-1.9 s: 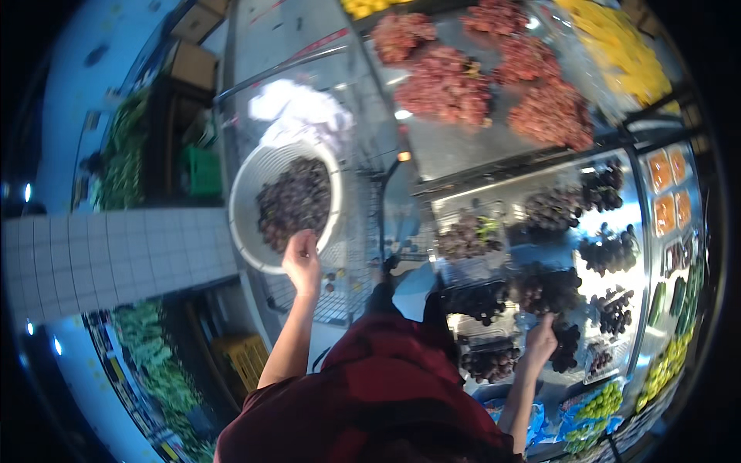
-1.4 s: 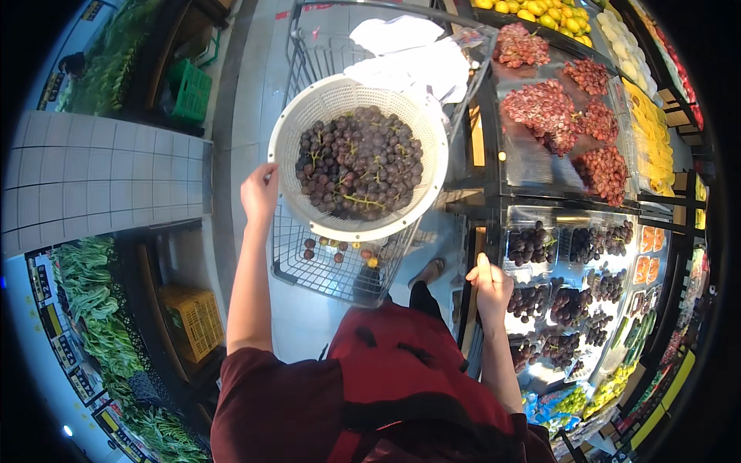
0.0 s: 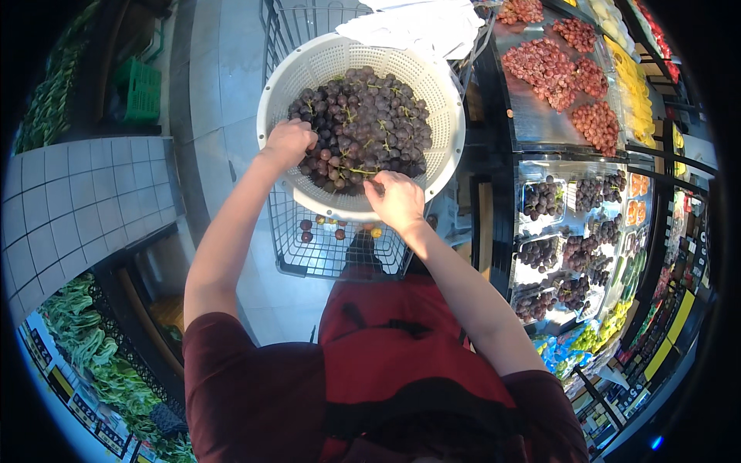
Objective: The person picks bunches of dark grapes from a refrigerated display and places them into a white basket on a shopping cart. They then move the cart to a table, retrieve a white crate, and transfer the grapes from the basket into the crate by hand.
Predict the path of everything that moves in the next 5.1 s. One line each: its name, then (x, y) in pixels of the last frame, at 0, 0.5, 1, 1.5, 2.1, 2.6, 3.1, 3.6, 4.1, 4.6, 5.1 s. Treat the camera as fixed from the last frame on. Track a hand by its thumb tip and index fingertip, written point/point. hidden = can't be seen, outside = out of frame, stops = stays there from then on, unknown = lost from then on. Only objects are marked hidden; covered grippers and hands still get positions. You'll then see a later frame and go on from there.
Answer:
small reddish-purple grape bunch: (326, 160) (326, 160) (327, 161) (332, 156) (365, 151) (382, 140) (383, 129) (396, 119) (399, 136) (410, 149) (446, 178)
left hand: (300, 148)/(307, 148) (297, 154)/(296, 154) (299, 154)/(300, 154) (302, 146)/(301, 146) (335, 157)/(332, 154) (340, 133)/(338, 130) (351, 111)/(359, 104) (352, 112)/(388, 103) (368, 106)/(409, 116) (387, 142)/(389, 135) (436, 181)/(427, 171)
right hand: (367, 183)/(379, 188) (367, 182)/(379, 189) (366, 181)/(378, 187) (365, 179)/(374, 175) (403, 134)/(359, 124) (405, 121)/(380, 120) (411, 100)/(387, 110) (423, 113)/(423, 102) (433, 142)/(424, 129) (434, 146)/(429, 135) (469, 182)/(471, 174)

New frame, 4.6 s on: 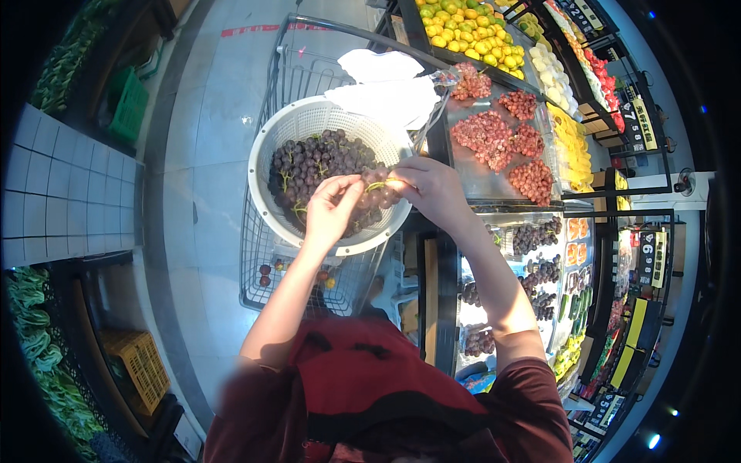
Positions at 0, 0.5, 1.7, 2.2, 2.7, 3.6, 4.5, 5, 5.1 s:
small reddish-purple grape bunch: (376, 191) (402, 216) (525, 406) (542, 372) (551, 362) (571, 334) (554, 342) (555, 323) (551, 316)
large dark grape bunch: (544, 304) (544, 304) (544, 304) (544, 304) (544, 304) (544, 304) (546, 312) (571, 310) (578, 309)
left hand: (359, 186)/(359, 182) (394, 219)/(387, 211) (540, 351)/(538, 342) (507, 292)/(512, 283) (526, 291)/(528, 286) (549, 295)/(550, 292) (553, 305)/(552, 303) (575, 301)/(577, 299) (583, 299)/(585, 298)
right hand: (396, 187)/(393, 179) (420, 216)/(422, 210) (532, 411)/(532, 413) (550, 380)/(548, 382) (560, 366)/(558, 367) (577, 337)/(573, 336) (562, 343)/(557, 343) (565, 321)/(557, 322) (561, 311)/(553, 314)

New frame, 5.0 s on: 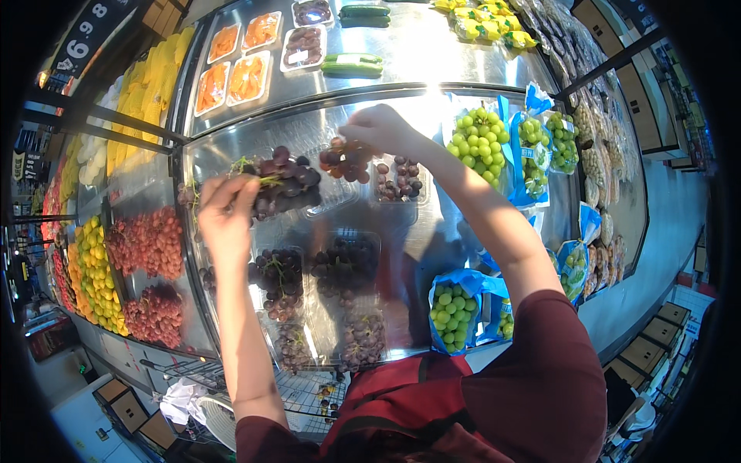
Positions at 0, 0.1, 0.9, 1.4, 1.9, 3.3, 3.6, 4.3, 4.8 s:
small reddish-purple grape bunch: (346, 160) (335, 166) (324, 185) hidden hidden hidden hidden hidden hidden
large dark grape bunch: (281, 183) (261, 190) (290, 240) (322, 188) (328, 181) (322, 175) stops
clear plastic tray with loose grapes: (399, 179) (399, 179) (399, 179) (399, 179) (399, 179) (399, 179) (399, 179) (407, 156) (445, 121)
left hand: (254, 186)/(251, 178) (229, 197)/(226, 188) (259, 233)/(259, 226) (300, 167)/(306, 167) (310, 154)/(310, 159) (288, 242)/(267, 230) (341, 354)/(316, 339) (347, 421)/(345, 419) (361, 433)/(363, 430)
right hand: (340, 131)/(350, 140) (321, 142)/(335, 149) (310, 148)/(304, 151) (347, 166)/(326, 173) (349, 156)/(350, 161) (376, 223)/(384, 207) (383, 266)/(379, 274) (426, 150)/(418, 148) (473, 149)/(469, 131)

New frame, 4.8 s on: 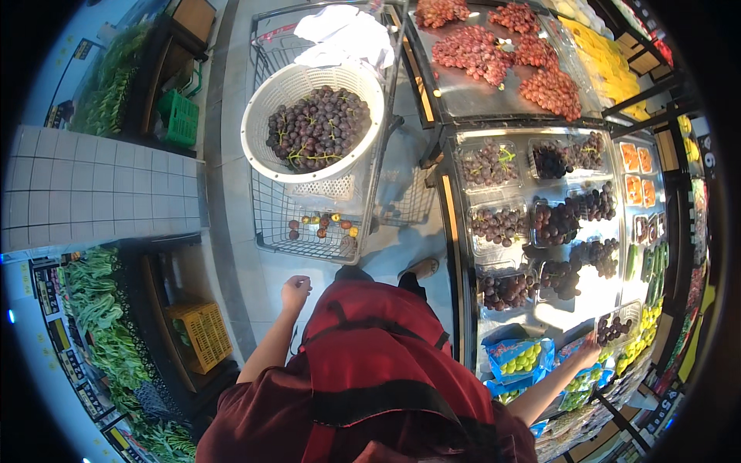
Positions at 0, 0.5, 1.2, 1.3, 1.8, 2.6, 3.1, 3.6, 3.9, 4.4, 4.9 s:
white perforated basket of grapes: (313, 122) (313, 122) (313, 122) (313, 122) (313, 122) (331, 123) (318, 125) stops
clear plastic tray with loose grapes: (616, 326) (377, 244) (333, 233) (333, 232) (323, 228) stops
left hand: (307, 280)/(307, 280) (281, 261)/(281, 255) (259, 345)/(260, 342) (262, 348)/(263, 344) (241, 312)/(249, 317) (193, 208)/(197, 203) (217, 120)/(221, 117) (276, 80)/(282, 77) (277, 97)/(280, 95) (278, 104)/(281, 103) (278, 103)/(281, 103)
right hand: (597, 343)/(602, 339) (419, 264)/(416, 253) (353, 227)/(355, 223) (356, 228)/(362, 225) (315, 177)/(343, 178) (331, 181)/(362, 185) (314, 181)/(334, 183) (278, 139)/(279, 139) (277, 140)/(280, 141) (274, 139)/(282, 141) (265, 126)/(275, 131)

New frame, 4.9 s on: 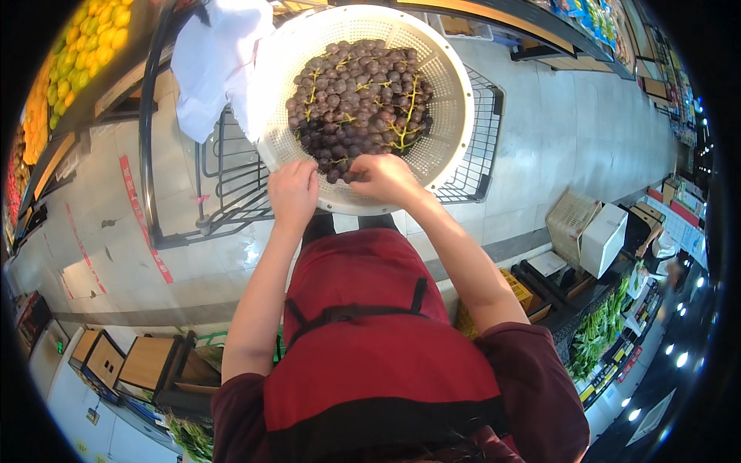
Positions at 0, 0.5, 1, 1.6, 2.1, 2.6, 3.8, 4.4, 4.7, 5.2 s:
left hand: (313, 173)/(314, 168) (319, 166)/(319, 158) (319, 125)/(312, 118) (404, 183)/(398, 163) (290, 97)/(290, 86) (290, 83)/(290, 81) (355, 101)/(355, 101) (369, 108)/(361, 100) (427, 192)/(427, 177) (387, 196)/(387, 177)
right hand: (357, 187)/(361, 172) (452, 179)/(455, 177) (476, 161)/(479, 158) (437, 175)/(423, 173) (488, 159)/(475, 161) (458, 104)/(460, 110) (454, 101)/(455, 115) (451, 100)/(455, 112) (476, 171)/(456, 165) (480, 170)/(471, 169)

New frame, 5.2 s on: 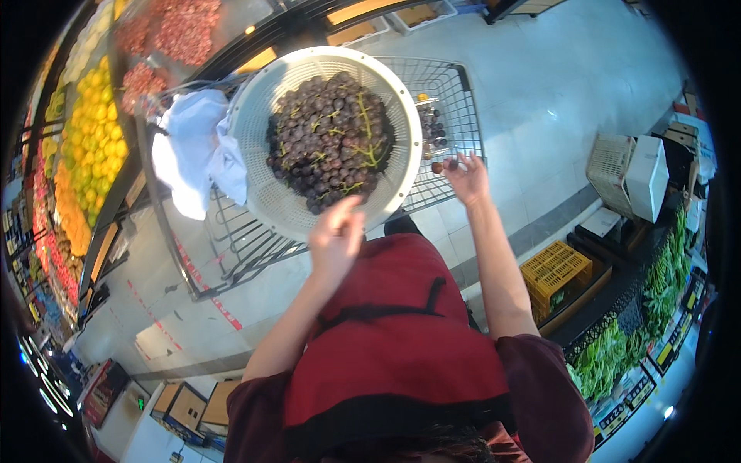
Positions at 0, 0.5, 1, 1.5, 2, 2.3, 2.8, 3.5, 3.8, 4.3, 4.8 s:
metal shopping cart: (318, 168) (318, 168) (318, 168) (318, 168) (317, 152) (320, 146) (315, 148) (340, 144) (373, 134) (408, 119) (426, 132)
white perforated basket of grapes: (325, 145) (325, 145) (325, 145) (325, 145) (335, 136) (345, 129) (344, 122) (357, 120) stops
left hand: (356, 218)/(350, 201) (304, 188)/(306, 176) (304, 185)/(304, 177) (343, 200)/(341, 200) (168, 227)/(188, 235) (186, 220)/(200, 231) (222, 215)/(232, 214) (255, 119)/(252, 113) (300, 121)/(297, 110) (343, 104)/(346, 98) (375, 113)/(378, 110)
right hand: (470, 154)/(462, 157) outside outside (443, 178)/(449, 172) (399, 197)/(416, 185) (413, 181)/(430, 172) (372, 182)/(415, 192) (315, 221)/(324, 231) (369, 207)/(375, 218) (413, 192)/(416, 201) (421, 203)/(421, 209)

